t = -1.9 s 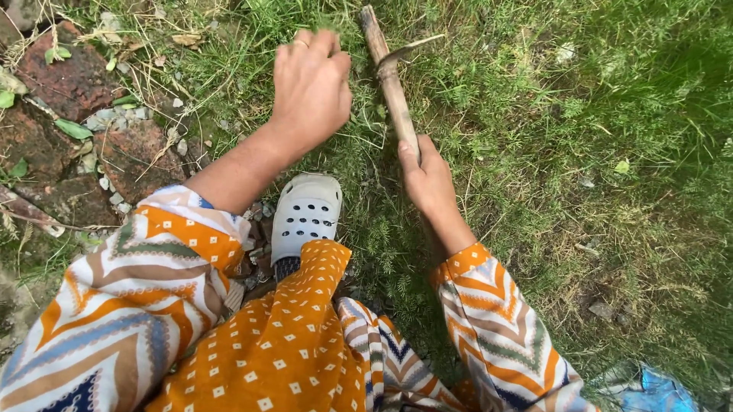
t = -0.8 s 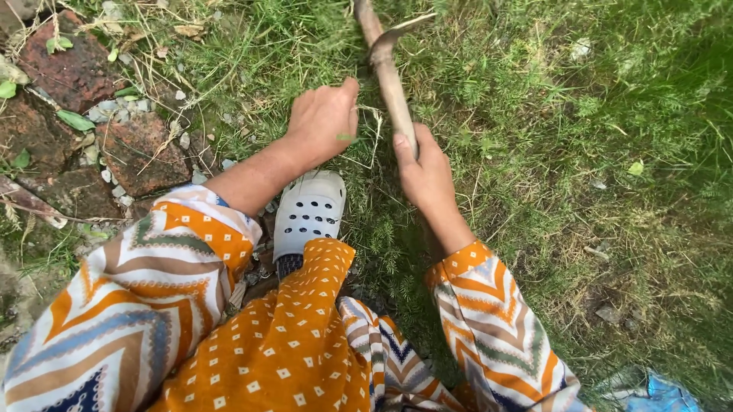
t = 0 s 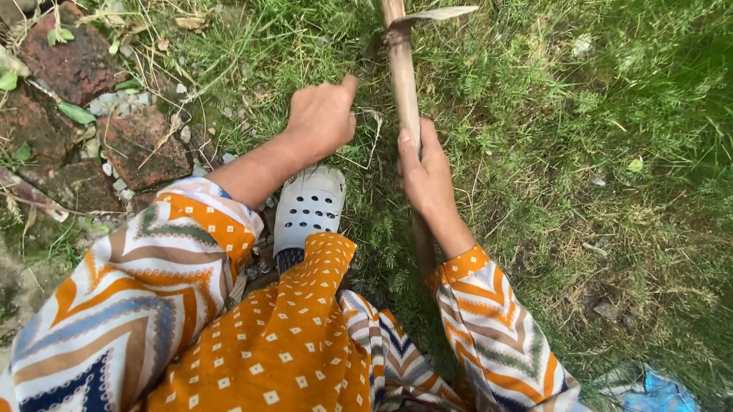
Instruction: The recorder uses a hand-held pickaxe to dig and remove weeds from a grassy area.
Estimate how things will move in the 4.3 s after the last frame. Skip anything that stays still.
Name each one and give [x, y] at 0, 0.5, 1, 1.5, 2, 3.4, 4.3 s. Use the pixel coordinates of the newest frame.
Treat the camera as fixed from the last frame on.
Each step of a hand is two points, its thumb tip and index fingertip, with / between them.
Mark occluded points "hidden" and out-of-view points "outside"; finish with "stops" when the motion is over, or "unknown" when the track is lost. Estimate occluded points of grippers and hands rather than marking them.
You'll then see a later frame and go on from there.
wooden-handled pickaxe: [404, 82] [386, 102] [381, 98] [461, 87] [526, 98] [707, 268] [698, 192]
left hand: [339, 112]/[344, 93] [339, 114]/[344, 113] [114, 51]/[117, 53] [218, 35]/[220, 28] [390, 168]/[375, 139] [558, 283]/[559, 256] [590, 217]/[600, 198]
right hand: [399, 133]/[398, 134] [390, 145]/[400, 133] [391, 152]/[386, 136] [459, 140]/[451, 144] [516, 138]/[506, 138] [683, 291]/[669, 293] [676, 235]/[677, 225]

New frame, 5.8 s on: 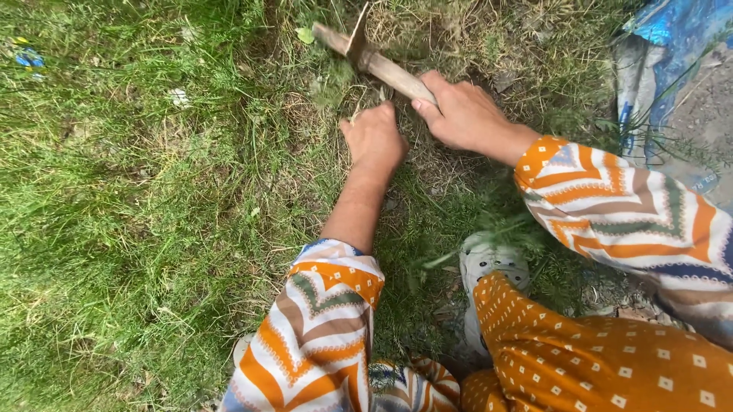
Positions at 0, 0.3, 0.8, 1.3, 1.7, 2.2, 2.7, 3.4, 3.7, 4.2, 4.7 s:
wooden-handled pickaxe: [387, 71] [387, 75] [385, 66] [386, 67] [385, 68] [370, 78] [369, 76] [278, 124] [287, 156] [92, 208] [8, 188]
left hand: [395, 139]/[386, 119] [401, 138]/[391, 117] [388, 137]/[382, 111] [399, 143]/[387, 113] [386, 144]/[376, 115] [392, 145]/[376, 120] [388, 146]/[372, 120] [169, 264]/[146, 282] [25, 362]/[12, 384] outside [120, 256]/[106, 251]
right hand: [416, 103]/[420, 91] [419, 104]/[425, 95] [412, 104]/[419, 99] [415, 98]/[422, 97] [412, 100]/[422, 103] [402, 105]/[412, 107] [400, 109]/[407, 108] [332, 156]/[339, 143] [338, 177]/[346, 153] [141, 239]/[151, 229] [36, 203]/[40, 193]

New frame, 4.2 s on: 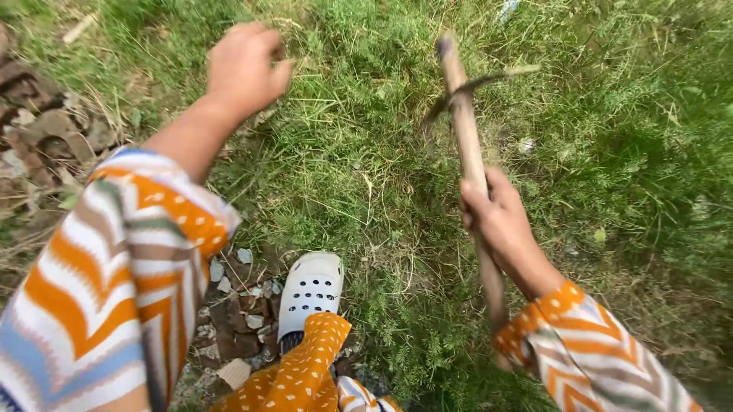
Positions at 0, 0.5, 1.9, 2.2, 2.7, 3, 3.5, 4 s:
wooden-handled pickaxe: [467, 143] [415, 71] [438, 93] [401, 87] [393, 86] [383, 94] [394, 95] [387, 101]
left hand: [282, 60]/[275, 59] [366, 150]/[358, 136] [354, 123]/[349, 107] [360, 130]/[368, 105] [339, 114]/[349, 98] [339, 116]/[340, 89] [342, 116]/[337, 104] [357, 135]/[335, 127]
right hand: [461, 184]/[462, 183] [413, 92]/[414, 88] [431, 120]/[422, 130] [401, 107]/[396, 102] [392, 116]/[392, 127] [386, 121]/[388, 127] [396, 121]/[393, 135] [396, 128]/[395, 139]

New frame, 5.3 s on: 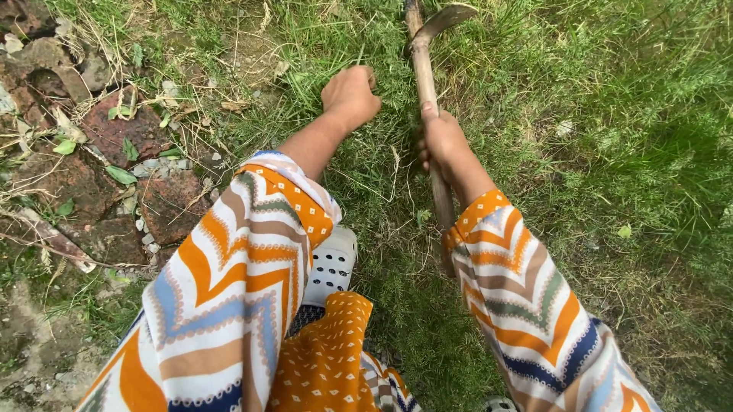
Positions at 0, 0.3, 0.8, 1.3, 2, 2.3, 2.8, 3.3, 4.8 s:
wooden-handled pickaxe: [425, 80] [417, 79] [433, 69] [426, 86] [440, 117] [384, 129] [319, 145] [453, 149] [437, 184]
left hand: [373, 104]/[371, 90] [382, 106]/[384, 77] [368, 111]/[371, 100] [366, 105]/[370, 100] [309, 82]/[311, 73] [33, 160]/[31, 159] [229, 126]/[226, 114] [385, 178]/[392, 150] [391, 193]/[389, 194]
right hand: [428, 105]/[422, 125] [420, 106]/[413, 129] [432, 110]/[424, 125] [429, 114]/[423, 132] [433, 161]/[421, 174] [390, 180]/[389, 193] [335, 193]/[338, 206] [446, 196]/[441, 205] [436, 234]/[432, 234]

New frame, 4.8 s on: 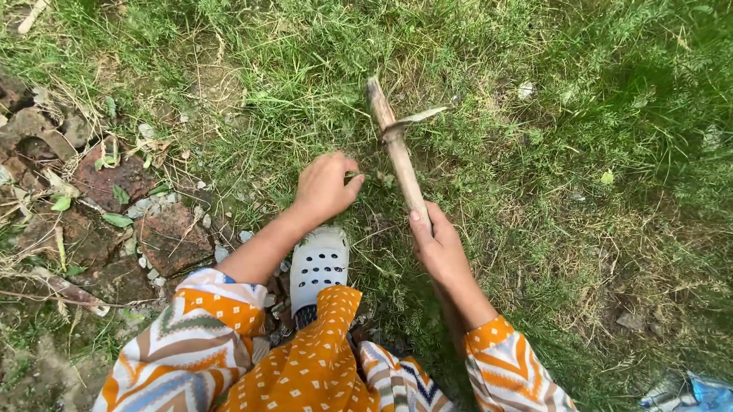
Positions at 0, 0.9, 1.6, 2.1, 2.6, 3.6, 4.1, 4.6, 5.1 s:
wooden-handled pickaxe: [402, 166] [413, 159] [427, 162] [409, 171] [400, 178] stops
small tuft of weeds: hidden hidden [392, 179] [378, 192] [370, 183] [357, 178] stops
left hand: [359, 184]/[358, 185] [381, 196]/[379, 198] [385, 197]/[384, 173] [373, 204]/[372, 180] [378, 193]/[372, 174] [366, 185]/[357, 182] stops
right hand: [411, 218]/[409, 217] [424, 207]/[418, 201] [423, 215]/[421, 216] [418, 213]/[418, 222] [404, 219]/[410, 226] [403, 214]/[403, 221] [411, 213]/[409, 223] stops

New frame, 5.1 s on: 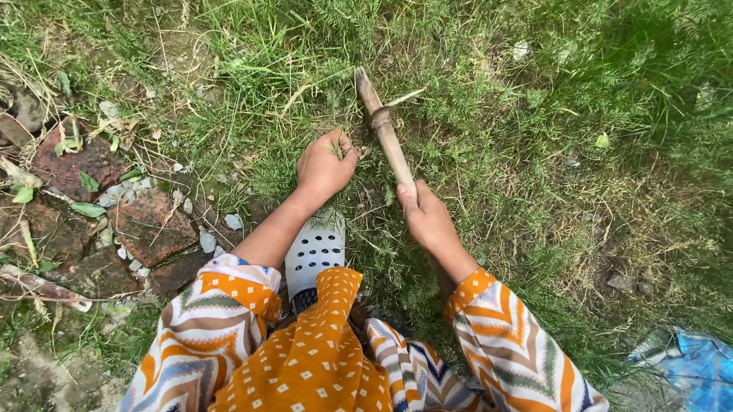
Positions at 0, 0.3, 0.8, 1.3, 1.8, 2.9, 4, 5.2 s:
wooden-handled pickaxe: [392, 149] [389, 148] [398, 138] [390, 144] [406, 140] [197, 231] [511, 139] [451, 201]
small tuft of weeds: [342, 149] [344, 149] [352, 139] [352, 148] [351, 146] [106, 145] hidden hidden
left hand: [356, 150]/[346, 152] [356, 152]/[346, 152] [354, 154]/[352, 134] [354, 149]/[356, 134] [353, 152]/[353, 139] [93, 142]/[85, 137] [420, 197]/[419, 187] [416, 209]/[411, 208]
right hand: [403, 184]/[407, 196] [406, 187]/[407, 198] [404, 188]/[398, 193] [405, 182]/[402, 195] [412, 183]/[399, 192] [265, 264]/[276, 253] [505, 179]/[482, 186] [475, 236]/[477, 234]

